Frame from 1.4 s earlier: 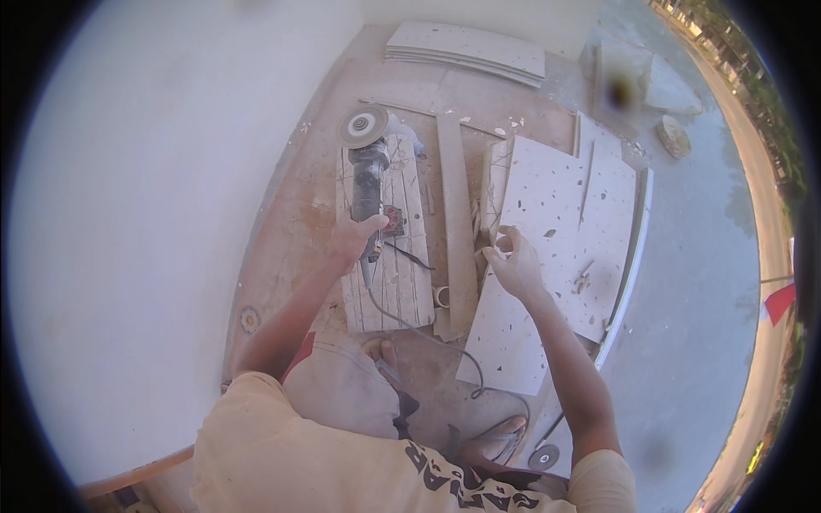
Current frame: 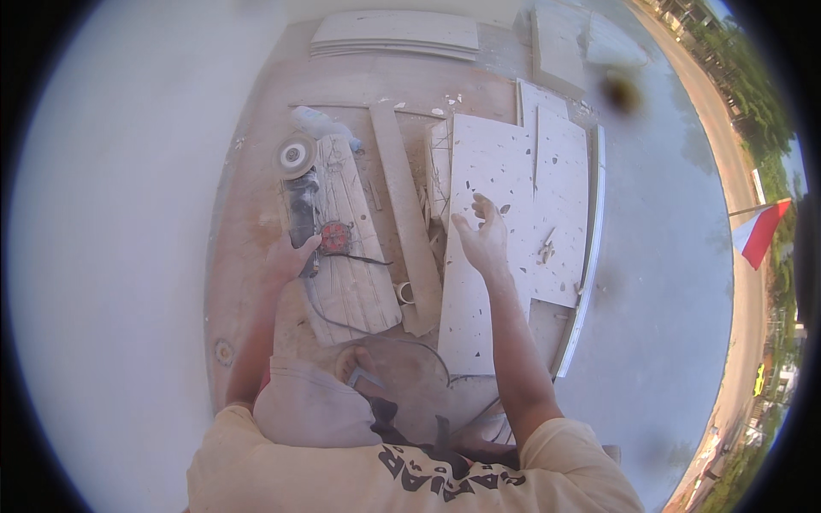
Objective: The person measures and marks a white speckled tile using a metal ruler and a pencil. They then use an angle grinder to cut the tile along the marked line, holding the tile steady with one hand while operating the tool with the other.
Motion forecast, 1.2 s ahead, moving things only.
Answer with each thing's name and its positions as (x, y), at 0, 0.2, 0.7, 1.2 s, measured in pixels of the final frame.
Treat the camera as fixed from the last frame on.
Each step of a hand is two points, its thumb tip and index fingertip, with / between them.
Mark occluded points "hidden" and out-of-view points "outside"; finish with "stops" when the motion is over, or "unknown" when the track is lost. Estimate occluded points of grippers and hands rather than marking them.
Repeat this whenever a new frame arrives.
white speckled tile: (488, 235) (488, 235) (489, 240) (536, 207)
left hand: (317, 238)/(297, 238) (306, 235)/(277, 233) (460, 276)/(437, 263) (481, 261)/(459, 257)
right hand: (456, 219)/(477, 199) (526, 231)/(541, 230) (518, 253)/(516, 262) (566, 246)/(563, 257)

